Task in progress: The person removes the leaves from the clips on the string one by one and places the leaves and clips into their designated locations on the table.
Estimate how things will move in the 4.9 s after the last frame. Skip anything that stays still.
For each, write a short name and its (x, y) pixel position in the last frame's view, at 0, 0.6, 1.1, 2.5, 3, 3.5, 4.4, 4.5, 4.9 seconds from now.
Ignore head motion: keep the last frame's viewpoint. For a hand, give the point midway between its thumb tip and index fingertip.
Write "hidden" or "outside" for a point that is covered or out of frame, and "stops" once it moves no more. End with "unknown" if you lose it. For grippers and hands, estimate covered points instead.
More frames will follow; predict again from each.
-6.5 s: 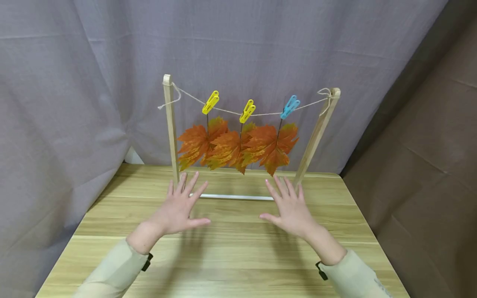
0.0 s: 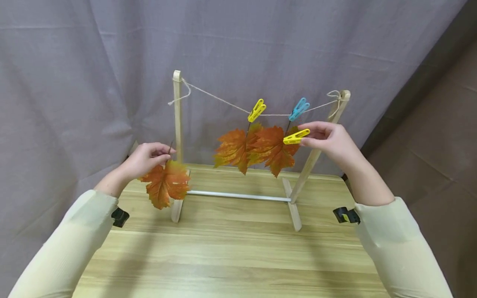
orange maple leaf: (165, 182) (148, 205) (141, 223) (143, 241) (141, 242) (146, 242) stops
yellow clothespin: (296, 137) (309, 170) (316, 199) (313, 240) stops
left hand: (182, 156) (176, 176) (171, 197) (173, 225) (173, 227) (173, 211) (187, 190) (189, 188) (199, 180)
right hand: (305, 135) (323, 171) (327, 200) (325, 242) (326, 242) (328, 220) (320, 188) (319, 185) (313, 174)

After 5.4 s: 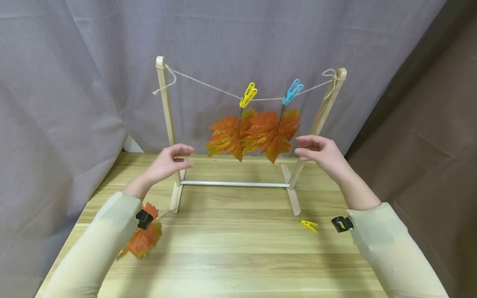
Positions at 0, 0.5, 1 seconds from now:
left hand: (203, 157) (213, 139) (229, 121)
right hand: (303, 145) (294, 123) (280, 99)

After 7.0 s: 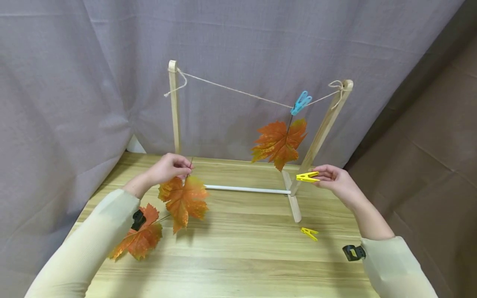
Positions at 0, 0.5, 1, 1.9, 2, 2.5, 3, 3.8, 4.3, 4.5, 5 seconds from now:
orange maple leaf: (183, 199) (168, 206) (148, 219) (134, 215) (134, 221) (142, 232) (149, 235) stops
yellow clothespin: (308, 177) (313, 201) (314, 212) (313, 216) (313, 219) (313, 227) (310, 241) (310, 247) stops
left hand: (200, 171) (189, 180) (177, 190) (168, 190) (169, 197) (173, 205) (172, 198) (178, 188) (194, 173) (202, 166) (224, 148)
right hand: (319, 177) (325, 200) (326, 213) (325, 218) (325, 220) (326, 231) (323, 243) (326, 236) (330, 199) (332, 183) (330, 142)

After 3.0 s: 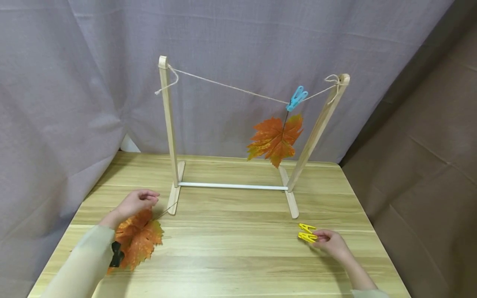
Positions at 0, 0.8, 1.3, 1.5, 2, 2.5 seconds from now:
left hand: (167, 197) (174, 188) (189, 172) (197, 165) (219, 146) (245, 131)
right hand: (321, 239) (323, 232) (327, 195) (329, 179) (327, 138) (319, 104)

